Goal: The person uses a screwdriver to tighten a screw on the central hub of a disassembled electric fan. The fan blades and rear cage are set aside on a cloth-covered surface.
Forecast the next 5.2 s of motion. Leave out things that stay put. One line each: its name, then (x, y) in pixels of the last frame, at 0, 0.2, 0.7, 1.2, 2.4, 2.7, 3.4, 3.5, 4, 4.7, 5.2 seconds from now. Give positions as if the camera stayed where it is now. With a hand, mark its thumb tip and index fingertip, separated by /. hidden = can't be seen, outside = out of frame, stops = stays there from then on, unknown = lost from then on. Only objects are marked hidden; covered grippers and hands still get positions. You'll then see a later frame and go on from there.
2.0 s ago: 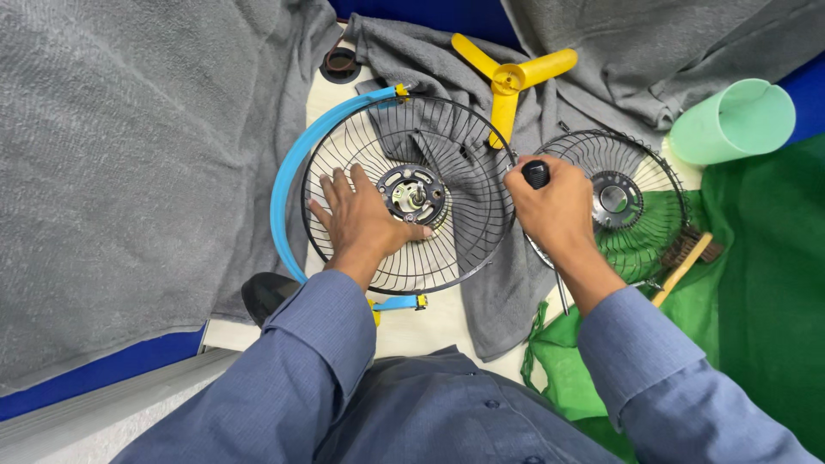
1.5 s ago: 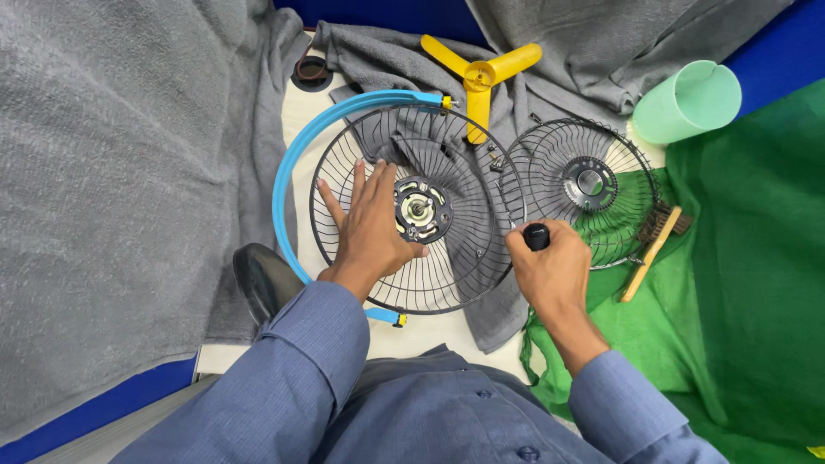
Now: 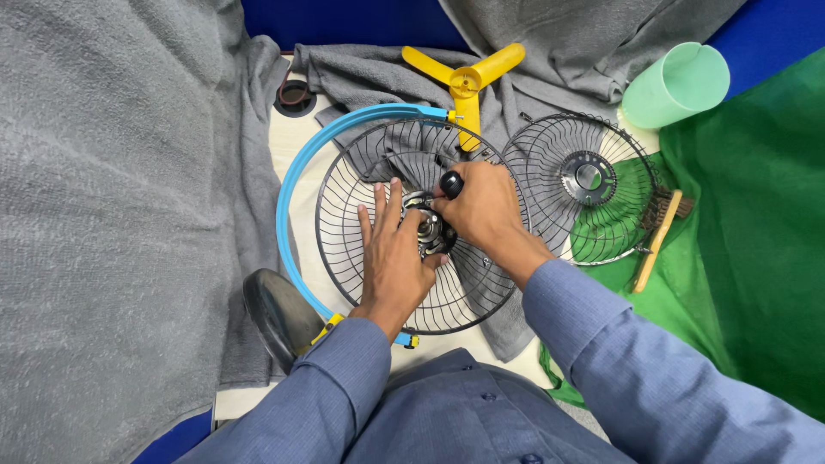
black-handled screwdriver: (455, 188) (456, 189) (460, 185) (508, 217) (460, 182) (452, 182) (440, 180) (442, 181) (464, 190) (476, 193) (435, 190)
small silver screw: hidden hidden hidden (460, 168) (431, 197) (425, 196) hidden hidden hidden (430, 209) (427, 216)
left hand: (446, 264)/(425, 219) (446, 262)/(426, 217) (443, 265)/(422, 222) (444, 263)/(396, 200) (443, 254)/(381, 204) (441, 255)/(389, 202) (439, 256)/(421, 211) (438, 257)/(419, 214) (439, 257)/(419, 213) (435, 256)/(413, 216) (429, 226)/(410, 200)
right hand: (436, 204)/(445, 195) (436, 199)/(445, 191) (439, 196)/(446, 191) (465, 167)/(466, 164) (443, 195)/(437, 185) (435, 194)/(433, 184) (414, 196)/(429, 189) (416, 199)/(430, 191) (415, 200)/(435, 188) (410, 196)/(434, 192) (416, 206)/(439, 198)

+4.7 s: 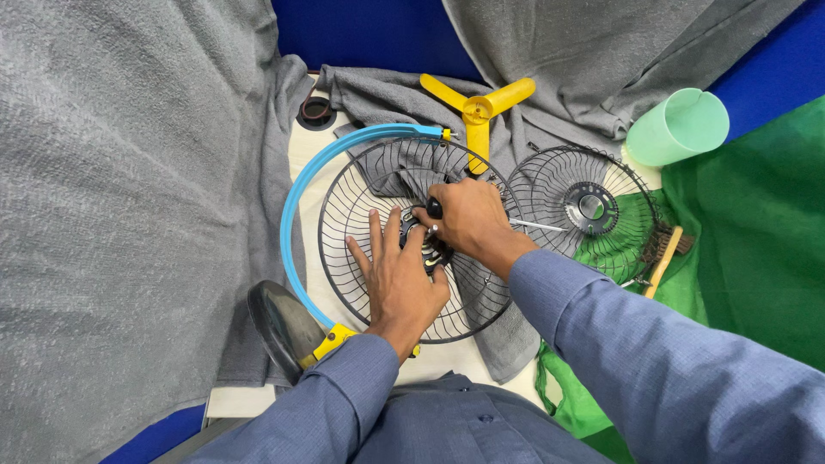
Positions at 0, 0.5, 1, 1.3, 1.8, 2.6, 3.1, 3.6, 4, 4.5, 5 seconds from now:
black-handled screwdriver: (480, 217) (441, 210) (441, 207) (446, 205) (498, 206) (466, 171) (471, 176) (457, 171) stops
left hand: (437, 273)/(418, 233) (433, 244)/(416, 217) (428, 238)/(424, 220) (425, 238)/(423, 222) (428, 231)/(422, 221) (429, 226)/(420, 219) (433, 219)/(421, 217) stops
right hand: (416, 214)/(440, 212) (422, 224)/(444, 218) (428, 223)/(446, 219) (428, 225)/(449, 219) (445, 178)/(448, 160) (446, 143)/(478, 108) (452, 150)/(481, 114) (435, 147)/(466, 108) (430, 144)/(445, 96) (433, 137)/(445, 83) (431, 142)/(439, 93)

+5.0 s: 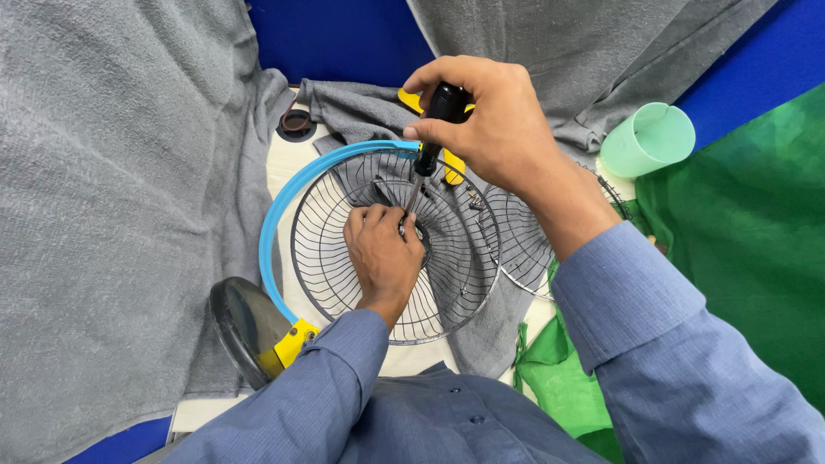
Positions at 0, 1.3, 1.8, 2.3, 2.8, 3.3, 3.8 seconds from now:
right hand: (407, 134)/(414, 89) (398, 150)/(410, 101) (405, 147)/(444, 117) (430, 149)/(423, 115) (426, 137)/(466, 125) (453, 153)/(444, 134) (431, 161)/(466, 132)

